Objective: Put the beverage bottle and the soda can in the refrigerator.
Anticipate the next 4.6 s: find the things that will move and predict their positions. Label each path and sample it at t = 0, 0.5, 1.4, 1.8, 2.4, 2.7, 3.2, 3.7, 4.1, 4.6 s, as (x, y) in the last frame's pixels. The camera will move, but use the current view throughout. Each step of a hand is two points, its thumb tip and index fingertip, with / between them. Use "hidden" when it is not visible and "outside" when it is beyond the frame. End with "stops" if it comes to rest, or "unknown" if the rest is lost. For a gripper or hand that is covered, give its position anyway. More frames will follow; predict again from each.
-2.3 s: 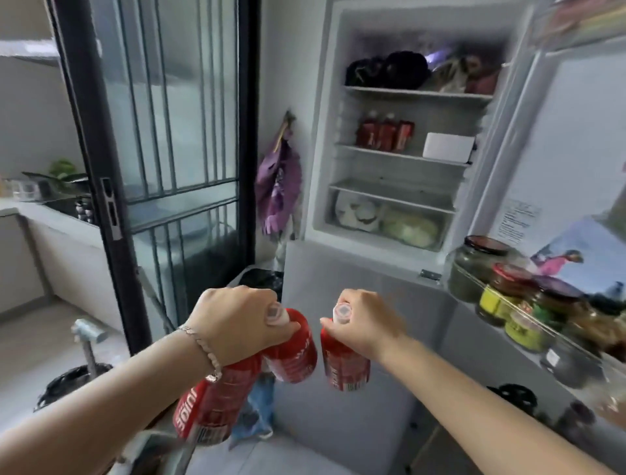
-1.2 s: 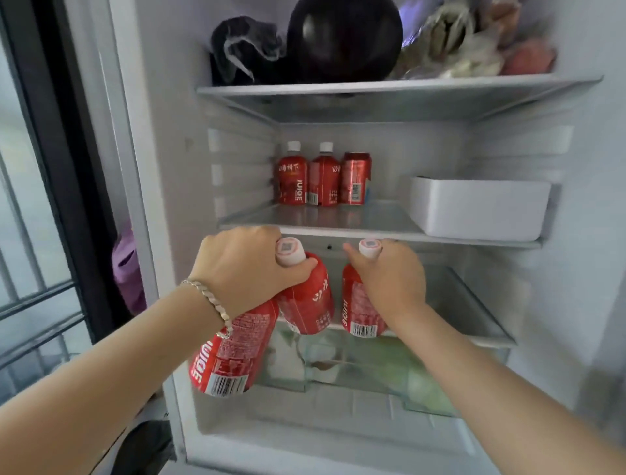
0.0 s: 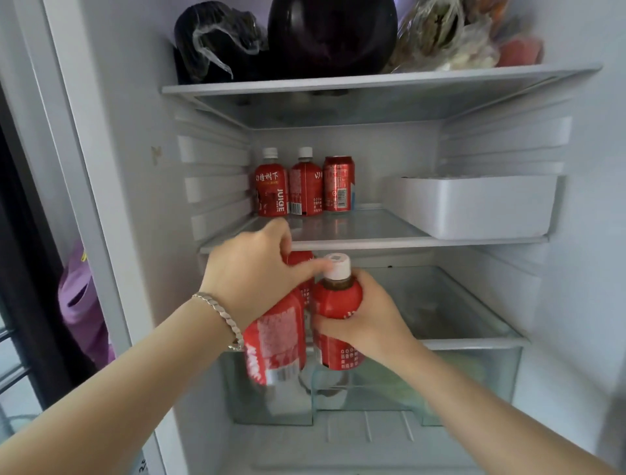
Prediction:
red juice bottle with white cap: (301, 272) (301, 272) (301, 272) (301, 272) (270, 270) (269, 267) (269, 263) (278, 263) stops
red juice bottle with white cap: (337, 315) (360, 313) (306, 270) (296, 262) (305, 267) (304, 264) (307, 266) stops
red juice bottle with white cap: (275, 333) (299, 322) (283, 307) (326, 312) (347, 274) (338, 267) (338, 265) (339, 265) (337, 266) (346, 260)
left hand: (334, 251)/(287, 247) (309, 251)/(295, 269) (304, 286)/(263, 268) (334, 275)/(314, 266) (316, 279)/(260, 264) (316, 271)/(277, 269) (302, 269)/(288, 273) (319, 286)/(313, 263) (331, 274)/(320, 262) (295, 306)/(287, 303)
right hand: (311, 323)/(329, 276) (329, 307)/(352, 274) (289, 324)/(294, 273) (301, 323)/(312, 270) (329, 280)/(370, 252) (331, 278)/(356, 262) (332, 288)/(332, 273) (340, 287)/(333, 264) (338, 288)/(331, 266) (331, 307)/(319, 311)

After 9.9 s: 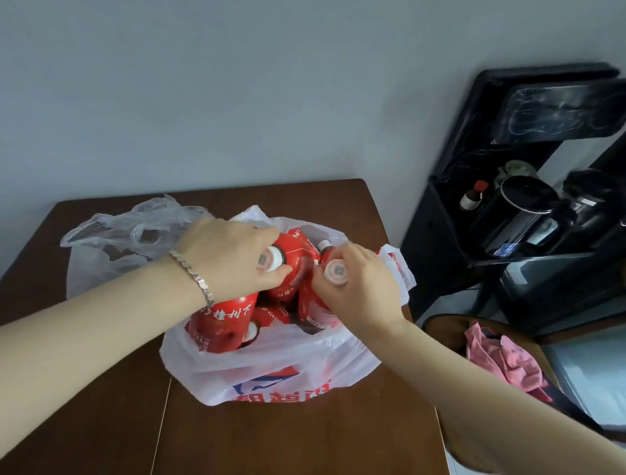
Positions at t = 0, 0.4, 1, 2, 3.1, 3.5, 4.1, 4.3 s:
red juice bottle with white cap: (324, 294) (347, 307) outside hidden hidden hidden hidden hidden
red juice bottle with white cap: (290, 264) (299, 272) outside hidden hidden hidden hidden hidden
red juice bottle with white cap: (223, 315) (210, 320) outside hidden hidden hidden hidden hidden
left hand: (297, 261)/(279, 240) (320, 257)/(273, 246) unknown
right hand: (313, 268)/(326, 269) (333, 265)/(351, 267) outside unknown

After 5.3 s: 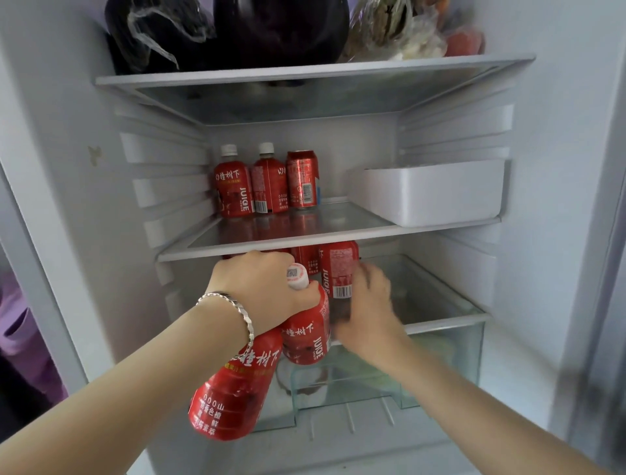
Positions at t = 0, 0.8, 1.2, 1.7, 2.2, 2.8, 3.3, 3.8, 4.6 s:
red juice bottle with white cap: (339, 269) (339, 269) (339, 269) (339, 269) (339, 269) (341, 252) (346, 253) (357, 252) (357, 252)
red juice bottle with white cap: (305, 321) (385, 287) (381, 262) (377, 262) (381, 260) (371, 254) (375, 251) (387, 248) (387, 248)
red juice bottle with white cap: (237, 382) (284, 320) (286, 305) (230, 270) (243, 274) (258, 270) stops
left hand: (326, 271)/(288, 281) (298, 238)/(280, 266) (306, 292)/(293, 276) (254, 290)/(259, 263) (271, 290)/(270, 268) (347, 266)/(339, 259) (337, 284)/(344, 259) (342, 284)/(348, 271) outside
right hand: (334, 321)/(353, 261) (355, 294)/(389, 258) (352, 298)/(399, 259) (351, 289)/(394, 250) (357, 283)/(389, 254) (367, 264)/(371, 264) (369, 269)/(364, 262) (384, 274)/(374, 281) (229, 442)/(258, 458)

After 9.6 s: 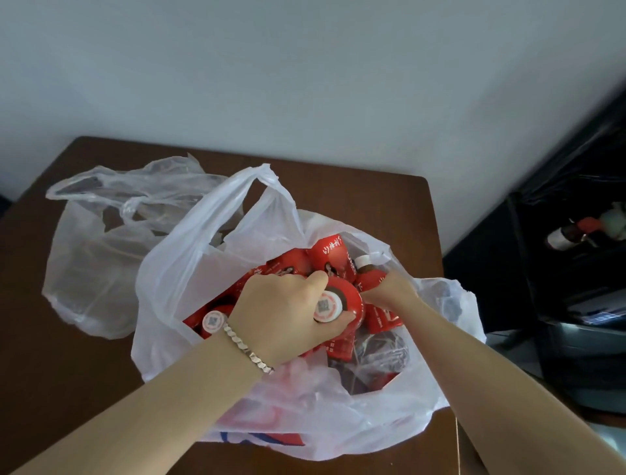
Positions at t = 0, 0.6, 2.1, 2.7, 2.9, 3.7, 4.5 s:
red juice bottle with white cap: (308, 371) (290, 373) hidden hidden hidden hidden hidden
red juice bottle with white cap: (338, 308) (340, 325) hidden hidden hidden hidden hidden
red juice bottle with white cap: (376, 294) (380, 320) hidden hidden hidden hidden hidden
left hand: (358, 307)/(314, 303) (362, 325)/(320, 302) unknown
right hand: (347, 296)/(374, 280) (358, 312)/(380, 287) unknown

